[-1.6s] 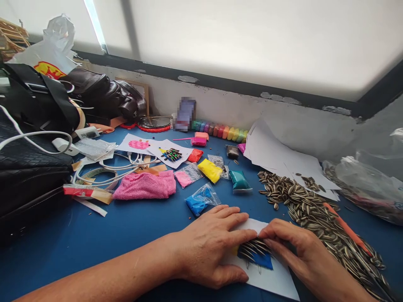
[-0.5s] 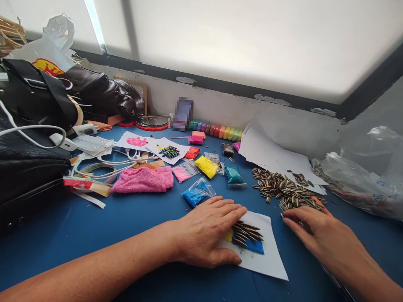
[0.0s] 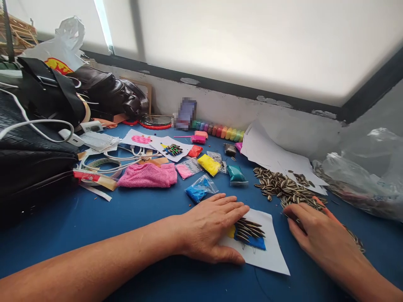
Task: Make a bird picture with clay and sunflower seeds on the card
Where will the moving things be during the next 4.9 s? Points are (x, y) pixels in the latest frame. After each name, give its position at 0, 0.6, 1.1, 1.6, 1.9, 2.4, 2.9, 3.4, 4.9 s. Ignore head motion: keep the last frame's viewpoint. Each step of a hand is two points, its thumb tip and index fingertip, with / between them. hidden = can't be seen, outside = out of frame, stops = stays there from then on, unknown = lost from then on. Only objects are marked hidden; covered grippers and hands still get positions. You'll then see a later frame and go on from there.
striped sunflower seed: (277, 222) (264, 233) (257, 243) (256, 241) (254, 241) (253, 239) (251, 239) (251, 238) hidden
right hand: (289, 216)/(284, 218) (271, 236)/(267, 240) (264, 245)/(262, 253) (267, 243)/(262, 249) (264, 242)/(259, 247) (262, 241)/(256, 247) (262, 242)/(258, 251) (259, 240)/(255, 248) (296, 214)/(290, 212)

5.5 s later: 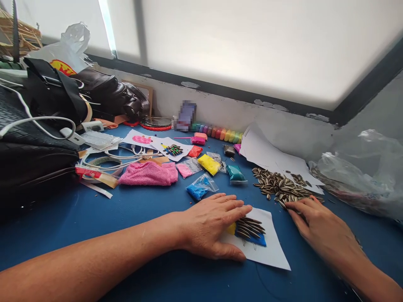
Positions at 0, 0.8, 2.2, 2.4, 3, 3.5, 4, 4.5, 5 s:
striped sunflower seed: hidden hidden hidden (264, 246) (254, 241) (253, 241) (252, 239) stops
right hand: (289, 206)/(283, 207) (278, 205)/(275, 207) (278, 248)/(264, 237) (272, 249)/(267, 249) (264, 243)/(257, 244) (262, 241)/(256, 242) (261, 237)/(257, 245) stops

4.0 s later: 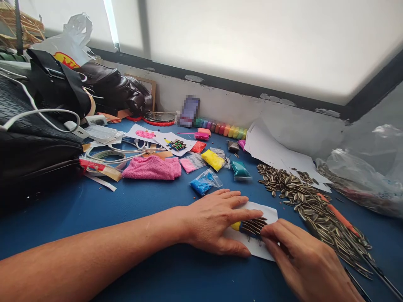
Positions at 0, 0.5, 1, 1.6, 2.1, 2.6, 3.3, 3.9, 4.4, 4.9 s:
striped sunflower seed: hidden hidden hidden hidden hidden hidden hidden (294, 227) (288, 229) (279, 236)
left hand: (250, 262)/(262, 215) (248, 260)/(262, 219) (248, 260)/(263, 220) (249, 259)/(263, 219) (252, 262)/(261, 208) stops
right hand: (267, 234)/(263, 242) (263, 233)/(259, 239) (265, 235)/(260, 242) (270, 233)/(272, 240) (297, 207)/(289, 207) (293, 203)/(291, 208) (297, 219)/(294, 224) (293, 227)/(296, 235) (284, 232)/(281, 230) (283, 236)/(280, 242)

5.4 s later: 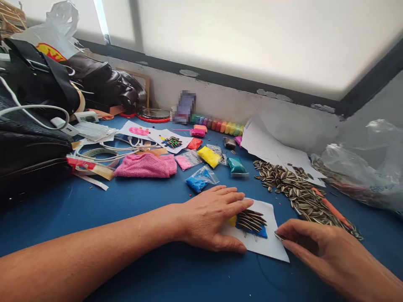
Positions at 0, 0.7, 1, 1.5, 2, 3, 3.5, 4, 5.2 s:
striped sunflower seed: (278, 237) (272, 232) (269, 230) (266, 227) (264, 227) (266, 230) stops
left hand: (246, 255)/(255, 203) (246, 256)/(258, 205) (246, 255)/(261, 213) (246, 254)/(263, 220) (246, 254)/(262, 223) (245, 254)/(264, 217) (247, 255)/(257, 199) stops
right hand: (279, 234)/(280, 241) (280, 233)/(273, 236) (276, 234)/(270, 236) (271, 232)/(268, 233) (270, 230)/(267, 236) (275, 230)/(271, 233) (302, 208)/(294, 208) (297, 206)/(286, 203) (288, 217)/(281, 217)

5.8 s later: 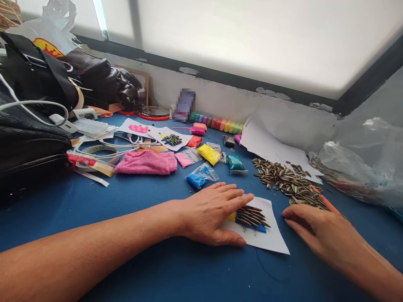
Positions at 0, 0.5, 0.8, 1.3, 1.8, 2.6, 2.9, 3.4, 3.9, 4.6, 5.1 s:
striped sunflower seed: hidden (276, 222) (269, 227) (269, 229) (267, 228) (264, 228) (263, 228) (263, 229) (262, 228) (267, 230) (267, 230)
left hand: (248, 250)/(256, 199) (247, 251)/(255, 198) (247, 250)/(255, 198) (248, 251)/(254, 198) (245, 249)/(260, 208) (246, 249)/(263, 218) (246, 249)/(262, 220) (247, 249)/(264, 217) (247, 248)/(262, 221) (248, 250)/(257, 194) (247, 252)/(254, 194)
right hand: (288, 218)/(283, 222) (282, 225)/(276, 227) (277, 230)/(272, 237) (275, 235)/(272, 235) (272, 233)/(269, 231) (270, 234)/(267, 238) (270, 233)/(267, 239) (269, 233)/(266, 236) (268, 232)/(265, 238) (292, 222)/(291, 229) (310, 219)/(303, 223)

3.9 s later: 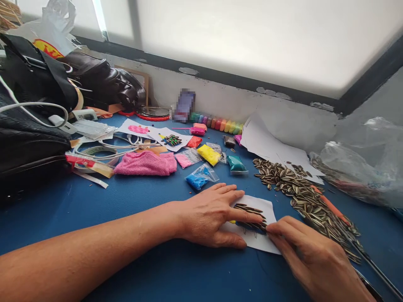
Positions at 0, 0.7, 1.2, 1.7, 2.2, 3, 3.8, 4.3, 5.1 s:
striped sunflower seed: hidden hidden hidden hidden hidden hidden (298, 208) (270, 234) (265, 230)
left hand: (247, 250)/(263, 222) (248, 253)/(258, 195) (248, 254)/(255, 195) (246, 252)/(255, 198) (246, 252)/(255, 199) (250, 253)/(254, 200) (249, 254)/(255, 201) (247, 252)/(259, 205) (247, 249)/(264, 221)
right hand: (270, 234)/(266, 240) (294, 223)/(292, 231) (312, 220)/(305, 224) (310, 223)/(308, 231) (308, 226)/(303, 227) (313, 215)/(311, 220) (301, 212)/(295, 211) (279, 239)/(272, 241) (274, 241)/(269, 238)

